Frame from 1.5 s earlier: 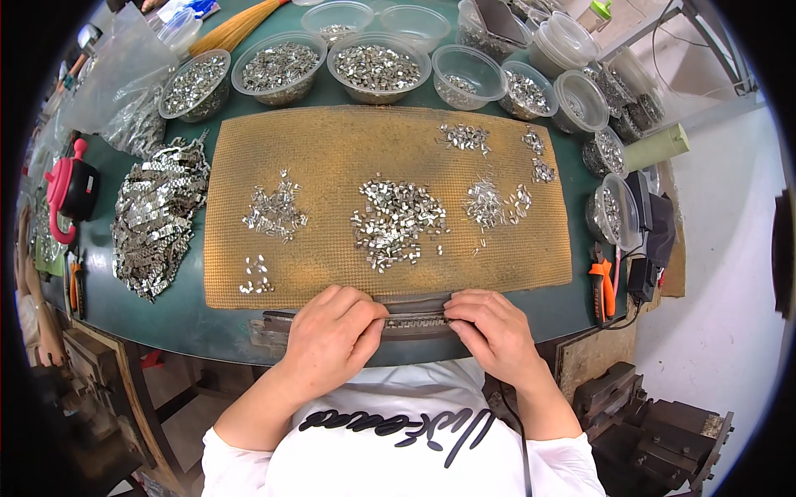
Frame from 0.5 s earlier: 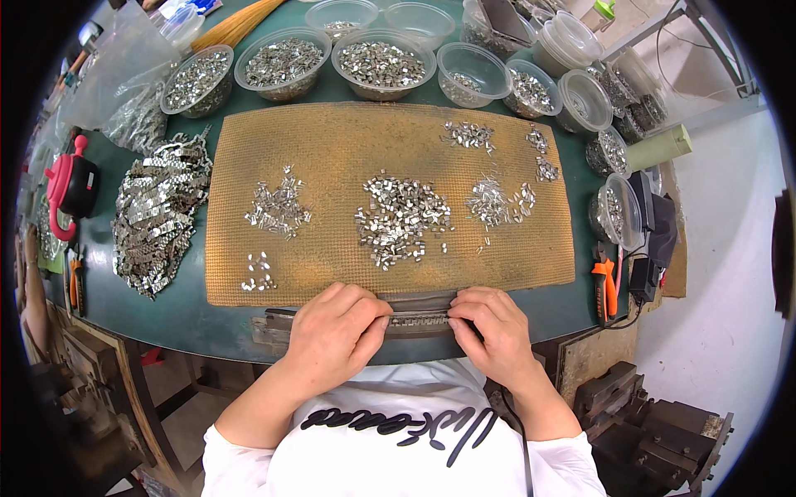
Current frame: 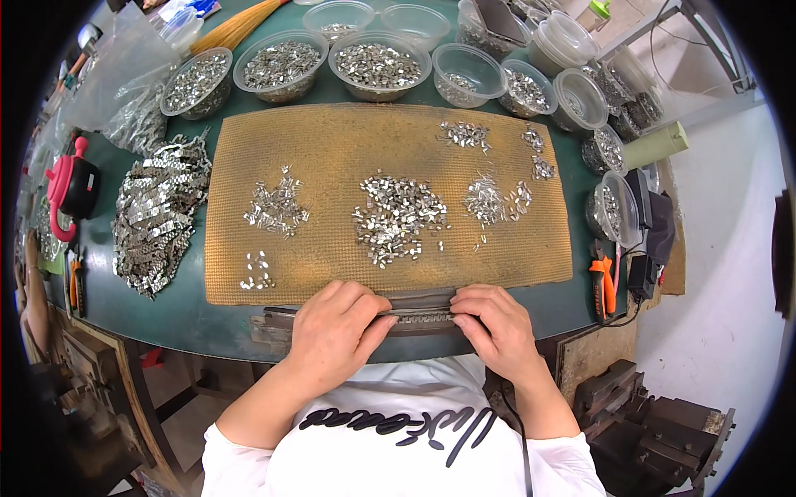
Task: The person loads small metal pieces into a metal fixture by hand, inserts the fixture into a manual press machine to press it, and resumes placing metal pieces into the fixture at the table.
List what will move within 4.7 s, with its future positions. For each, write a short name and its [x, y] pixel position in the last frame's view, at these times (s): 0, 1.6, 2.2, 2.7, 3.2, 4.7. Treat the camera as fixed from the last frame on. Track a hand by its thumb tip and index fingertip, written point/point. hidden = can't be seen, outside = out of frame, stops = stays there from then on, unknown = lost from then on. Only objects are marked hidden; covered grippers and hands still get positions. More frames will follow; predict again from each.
hinged metal fixture: [419, 319] [419, 322] [453, 316] [415, 321] [419, 334] [417, 326]
left hand: [390, 321]/[382, 311] [301, 358]/[278, 339] [440, 343]/[455, 313] [369, 334]/[366, 302] [379, 346]/[376, 321] [304, 216]/[306, 209]
right hand: [452, 321]/[458, 310] [485, 308]/[485, 295] [483, 314]/[484, 293] [465, 333]/[471, 321] [460, 356]/[460, 308] [459, 329]/[460, 322]

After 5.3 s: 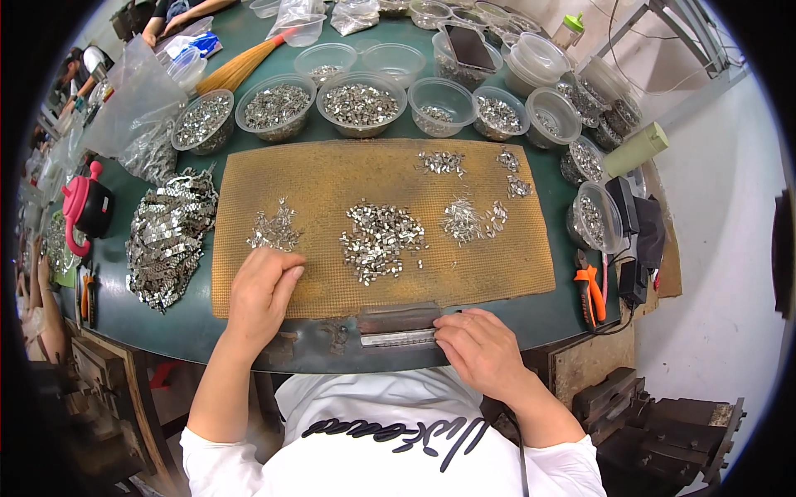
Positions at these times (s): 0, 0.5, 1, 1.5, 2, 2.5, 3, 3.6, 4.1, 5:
left hand: [298, 271]/[297, 264] [315, 290]/[305, 283] [319, 308]/[316, 299] [328, 310]/[323, 293] [332, 313]/[328, 306] [328, 315]/[326, 307] [344, 323]/[346, 308] [354, 330]/[353, 318] [353, 329]/[352, 321] [362, 334]/[363, 326]
right hand: [441, 342]/[442, 332] [442, 345]/[439, 333] [478, 180]/[475, 174] [462, 178]/[468, 177] [465, 176]/[472, 173] [480, 218]/[482, 211] [446, 342]/[445, 334] [444, 341]/[444, 335] [449, 346]/[442, 334] [449, 344]/[449, 336]

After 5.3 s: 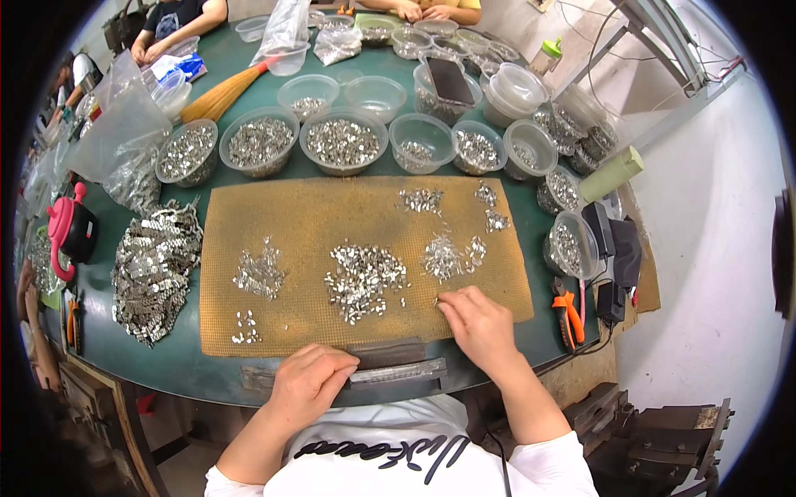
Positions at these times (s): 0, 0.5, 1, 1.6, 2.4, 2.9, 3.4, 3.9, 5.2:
left hand: [352, 370]/[351, 363] [360, 375]/[359, 368] [371, 383]/[372, 377] [369, 386]/[372, 378] [363, 387]/[365, 376] [302, 354]/[301, 346] [274, 333]/[272, 326] [280, 329]/[276, 319] [290, 339]/[286, 332]
right hand: [440, 308]/[445, 301] [444, 315]/[448, 308] [450, 325]/[451, 317] [428, 375]/[426, 368] [423, 383]/[414, 368] [457, 283]/[457, 272] [449, 283]/[457, 278] [461, 280]/[463, 277] [413, 379]/[410, 370]

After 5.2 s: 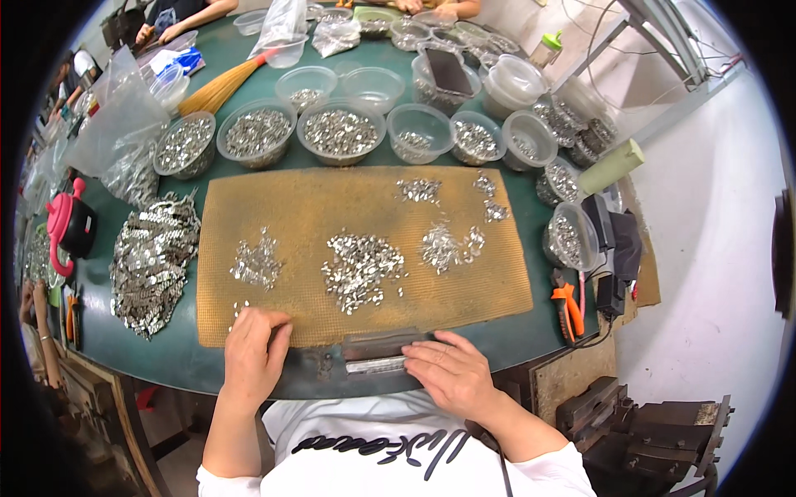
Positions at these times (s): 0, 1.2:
left hand: [287, 330]/[283, 323] [318, 345]/[318, 338]
right hand: [410, 371]/[408, 361] [460, 266]/[462, 262]

